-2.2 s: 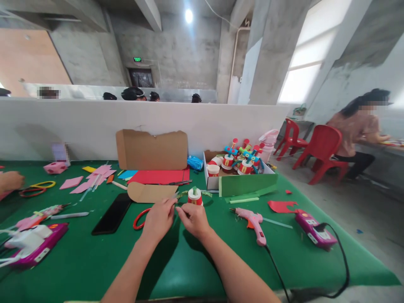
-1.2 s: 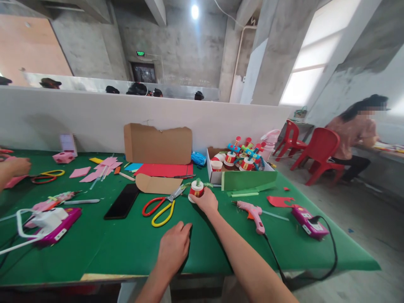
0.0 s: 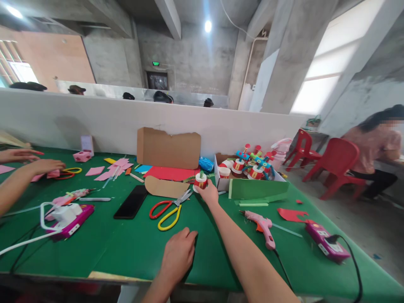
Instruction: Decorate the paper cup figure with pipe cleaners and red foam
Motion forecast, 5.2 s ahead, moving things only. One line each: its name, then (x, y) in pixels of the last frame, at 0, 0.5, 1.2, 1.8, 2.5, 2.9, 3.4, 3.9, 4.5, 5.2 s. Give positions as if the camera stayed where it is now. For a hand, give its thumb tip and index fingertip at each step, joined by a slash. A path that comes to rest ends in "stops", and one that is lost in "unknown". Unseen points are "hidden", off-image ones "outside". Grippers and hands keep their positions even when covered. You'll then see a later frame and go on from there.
red and white paper cup figure: (201, 182) (200, 181) (207, 199) stops
green foam sheet: (258, 190) (258, 190) (258, 190) (252, 192) (253, 203) (252, 207) (257, 196) (257, 193) (261, 191) (261, 191)
left hand: (190, 239)/(197, 235) (190, 240)/(196, 236) (189, 241)/(194, 236) (189, 241)/(194, 237) (189, 241)/(194, 236) (189, 241)/(194, 237) (190, 240)/(195, 236) (190, 239)/(196, 235) (190, 240)/(196, 236) (189, 177)/(190, 181)
right hand: (196, 187)/(203, 184) (194, 187)/(203, 186) (211, 209)/(213, 208) (260, 183)/(257, 177) (259, 193)/(256, 193) (263, 198)/(259, 199) (261, 193)/(258, 194) (254, 186)/(252, 185) (245, 176)/(241, 176) (186, 213)/(190, 226)

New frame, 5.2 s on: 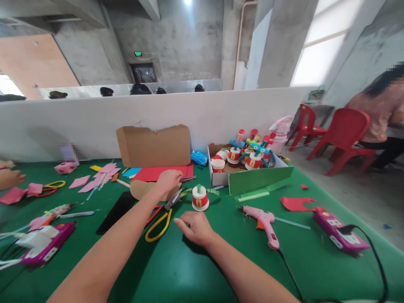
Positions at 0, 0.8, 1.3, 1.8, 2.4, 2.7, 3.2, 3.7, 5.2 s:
red foam strip: hidden hidden hidden hidden (185, 169) (155, 214) (179, 228) (194, 228) (207, 218)
right hand: (173, 220)/(181, 231) (172, 222)/(179, 229) (172, 223)/(178, 230) (171, 223)/(178, 230) (172, 222)/(179, 231) (173, 211)/(170, 217) (179, 213)/(178, 220) (207, 204)/(209, 215) (191, 221)/(194, 222)

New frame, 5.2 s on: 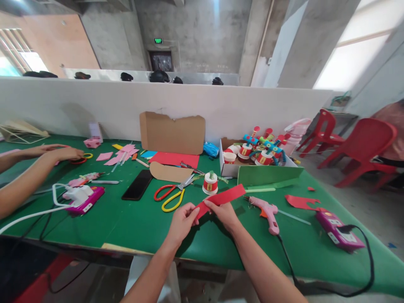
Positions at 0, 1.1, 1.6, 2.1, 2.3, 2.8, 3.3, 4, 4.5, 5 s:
red foam strip: (218, 200) (221, 203) (222, 201) (215, 207) (218, 207) (223, 205) (226, 205) (220, 198) (209, 198) (209, 198)
left hand: (202, 207)/(197, 216) (201, 207)/(197, 217) (200, 209)/(197, 217) (200, 210)/(199, 216) (200, 211)/(198, 216) (200, 212)/(199, 217) (200, 209)/(198, 215) (201, 217)/(204, 213) (205, 217)/(201, 217) (204, 215)/(203, 216)
right hand: (204, 200)/(205, 202) (206, 196)/(208, 205) (204, 211)/(206, 215) (203, 211)/(208, 219) (205, 210)/(209, 216) (205, 211)/(206, 198) (207, 207)/(209, 207) (207, 208)/(209, 206) (205, 209)/(205, 213) (206, 211)/(206, 214)

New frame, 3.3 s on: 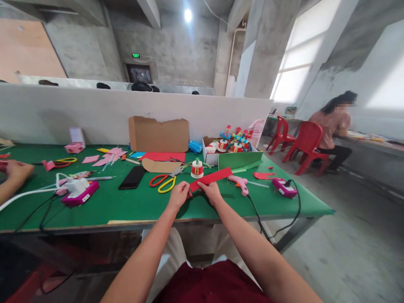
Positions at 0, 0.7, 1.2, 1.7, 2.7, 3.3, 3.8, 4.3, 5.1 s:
red foam strip: (211, 178) (205, 174) (197, 175) (197, 175) (194, 176) (190, 175) (190, 180) (186, 177) (185, 179)

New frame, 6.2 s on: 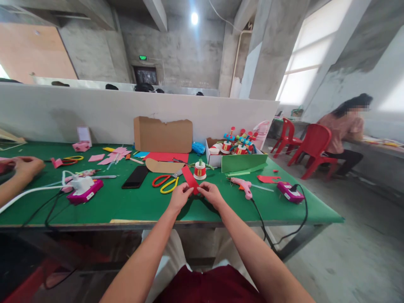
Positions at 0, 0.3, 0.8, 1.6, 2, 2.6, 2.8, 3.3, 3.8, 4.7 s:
red foam strip: (190, 178) (193, 180) (193, 180) (195, 182) (195, 183) (198, 184) (196, 181) (201, 183) (202, 179) (197, 183)
red and yellow handled scissors: (170, 181) (170, 181) (170, 181) (170, 181) (170, 181) (170, 181) (172, 180) (168, 183) (160, 201) (162, 188)
left hand: (195, 187)/(191, 191) (200, 191)/(196, 193) (199, 191)/(193, 196) (197, 190)/(193, 195) (197, 189)/(193, 194) (192, 185)/(193, 192) (169, 181)/(171, 180) (161, 186)/(164, 177) (169, 200)/(168, 196) (164, 189)/(160, 184)
right hand: (195, 188)/(199, 190) (197, 186)/(199, 189) (196, 187)/(198, 189) (196, 188)/(199, 188) (202, 181)/(201, 185) (198, 185)/(199, 187) (197, 186)/(199, 188) (202, 181)/(203, 184) (202, 182)/(204, 183) (206, 180)/(206, 180)

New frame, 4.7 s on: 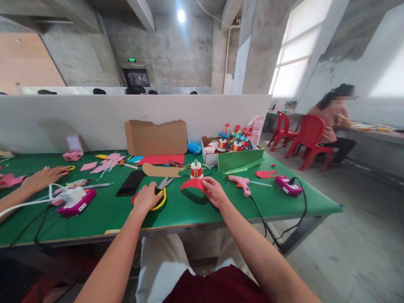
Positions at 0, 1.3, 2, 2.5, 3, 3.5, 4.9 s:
red foam strip: (193, 184) (188, 197) (199, 198) stops
left hand: (161, 193)/(156, 189) (194, 177)/(189, 179) (199, 181)/(194, 180) (197, 178)/(192, 181) stops
right hand: (202, 181)/(203, 180) (190, 178)/(194, 178) (193, 177)/(195, 180) stops

